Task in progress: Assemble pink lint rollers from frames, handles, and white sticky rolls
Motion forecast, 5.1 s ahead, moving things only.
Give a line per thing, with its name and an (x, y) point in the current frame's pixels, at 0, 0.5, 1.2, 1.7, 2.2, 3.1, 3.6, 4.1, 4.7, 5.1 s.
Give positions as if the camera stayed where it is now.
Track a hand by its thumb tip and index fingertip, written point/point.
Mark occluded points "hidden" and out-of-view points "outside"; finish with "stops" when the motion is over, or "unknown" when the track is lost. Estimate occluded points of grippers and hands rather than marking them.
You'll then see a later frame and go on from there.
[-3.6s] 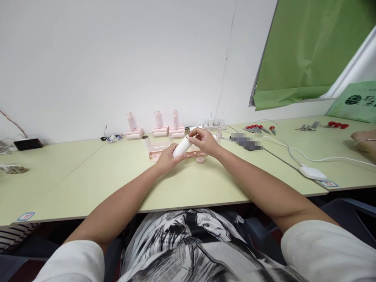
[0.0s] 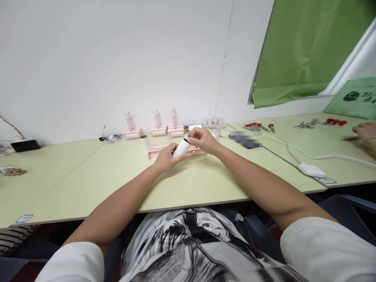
pink roller frame: (196, 153) (196, 153) (196, 153) hidden hidden hidden (187, 155) (199, 164) (184, 162) (184, 162)
left hand: (187, 155)/(180, 152) (187, 155)/(180, 152) (186, 153)/(179, 150) (184, 151)/(177, 149) (182, 150)/(177, 148) (186, 157)/(181, 137) (181, 152)/(174, 135) (182, 153)/(174, 136) (182, 154)/(178, 141) (183, 154)/(178, 141)
right hand: (186, 140)/(194, 140) (187, 142)/(191, 142) (187, 141)/(188, 120) (183, 152)/(177, 131) (181, 152)/(177, 130) (188, 153)/(177, 132) (186, 155)/(184, 150) (192, 158)/(186, 155) (187, 153)/(188, 150) (186, 154)/(187, 149)

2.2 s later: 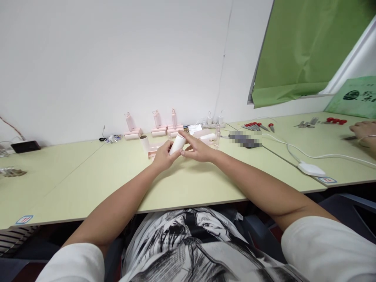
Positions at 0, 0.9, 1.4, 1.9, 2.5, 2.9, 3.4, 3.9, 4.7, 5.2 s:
pink roller frame: hidden hidden (186, 155) (199, 164) (184, 162) (184, 162) (183, 160) (183, 159) (182, 154) (181, 152)
left hand: (182, 150)/(177, 147) (186, 157)/(181, 137) (181, 152)/(174, 135) (182, 152)/(174, 136) (182, 154)/(178, 141) (183, 153)/(178, 141) (182, 151)/(177, 139) (180, 155)/(178, 139) (182, 150)/(183, 146) (179, 148)/(178, 155)
right hand: (181, 152)/(177, 130) (188, 153)/(177, 132) (186, 155)/(184, 150) (192, 157)/(186, 155) (187, 153)/(188, 149) (186, 154)/(187, 149) (186, 149)/(185, 148) (184, 143)/(184, 149) (177, 148)/(183, 154) (177, 151)/(186, 153)

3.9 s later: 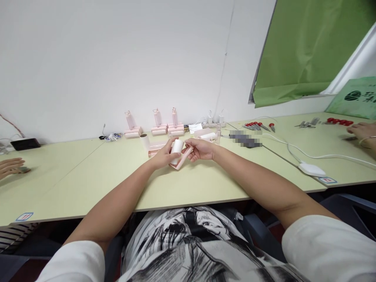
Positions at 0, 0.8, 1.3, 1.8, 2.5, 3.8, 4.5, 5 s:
pink roller frame: (183, 158) (182, 153) stops
left hand: (180, 154)/(178, 138) (182, 149)/(183, 145) (180, 147)/(179, 154) (185, 150)/(183, 156) (186, 153)/(182, 157) (183, 152)/(178, 153) (182, 148)/(176, 152) (184, 152)/(178, 152)
right hand: (184, 142)/(184, 148) (177, 147)/(183, 154) stops

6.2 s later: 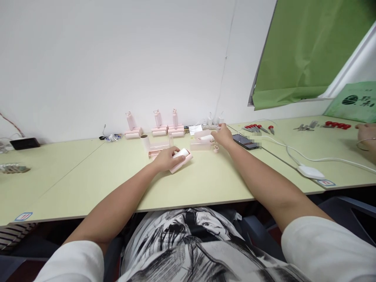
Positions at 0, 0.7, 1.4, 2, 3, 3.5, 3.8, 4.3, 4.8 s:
pink roller handle: (217, 139) (217, 139) (217, 134) (191, 155) (188, 145) (190, 148) stops
left hand: (184, 156)/(180, 153) (184, 159)/(179, 157) (183, 159)/(179, 158) (190, 156)/(193, 150) (184, 152)/(182, 149) (185, 155)/(181, 153) (184, 157)/(180, 155) stops
right hand: (212, 133)/(218, 126) (213, 139)/(215, 133) (215, 131)/(216, 128) (183, 140)/(183, 143) (187, 144)/(195, 146) (184, 148)/(196, 155) (183, 150)/(197, 155) (183, 143)/(193, 154) (181, 144)/(194, 154)

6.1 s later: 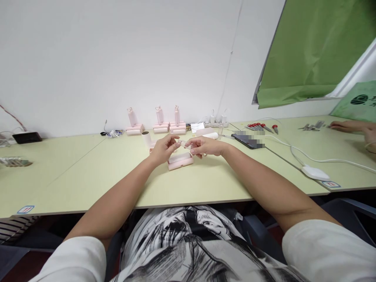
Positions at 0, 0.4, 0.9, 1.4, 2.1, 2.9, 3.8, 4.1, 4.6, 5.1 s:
white sticky roll: (180, 157) (180, 157) (182, 157) (171, 140) (170, 142) (172, 142) (175, 121) (180, 124) (188, 131) (189, 135)
pink roller frame: (181, 164) (181, 164) (182, 164) (176, 145) (176, 146) (176, 147) (174, 129) (177, 131) (183, 137) (184, 140)
pink roller handle: (182, 146) (181, 145) (184, 140) (184, 144) (184, 149) (183, 149) (175, 140) (175, 141) (178, 144) (179, 148)
translucent pink roller cover: hidden hidden hidden hidden hidden hidden hidden (196, 143) (200, 126) (196, 126)
left hand: (180, 144)/(179, 141) (181, 145)/(176, 145) (184, 159)/(180, 149) (177, 146)/(175, 145) (176, 146)/(175, 144) (177, 147)/(175, 145) (179, 141)/(174, 144) (178, 143)/(173, 145) (181, 148)/(178, 147) (181, 150)/(177, 151)
right hand: (190, 154)/(186, 150) (189, 153)/(184, 148) (188, 145)/(187, 143) (189, 153)/(185, 150) (184, 152)/(182, 154) (181, 152)/(183, 154) (184, 144)/(182, 137) (198, 146)/(198, 139) (198, 129)/(196, 125) (197, 129)/(194, 122)

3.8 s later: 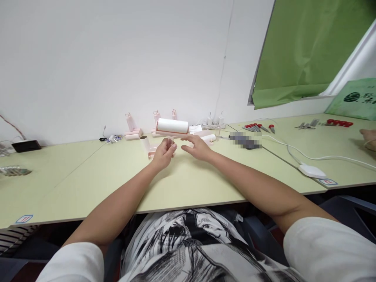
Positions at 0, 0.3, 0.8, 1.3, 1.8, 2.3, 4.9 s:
white sticky roll: (173, 125) (177, 128) (185, 134) (187, 138) (186, 139) (187, 141) hidden
pink roller frame: (172, 133) (175, 135) (181, 140) (182, 143) (182, 144) (184, 145) (132, 135)
pink roller handle: (173, 143) (173, 145) (176, 147) (177, 151) (177, 151) (169, 155) (127, 123)
translucent pink roller cover: hidden (195, 146) (198, 128) (193, 129) (186, 137) (188, 140) (133, 135)
left hand: (177, 145)/(173, 147) (177, 146)/(171, 149) (180, 151)/(176, 150) (180, 153)/(175, 155) (180, 154)/(174, 157) (175, 150)/(176, 143) (140, 137)/(139, 140)
right hand: (182, 147)/(181, 141) (196, 148)/(196, 141) (195, 132)/(194, 128) (194, 132)/(191, 125) (188, 143)/(184, 129) (187, 139)/(185, 136) (179, 161)/(176, 158)

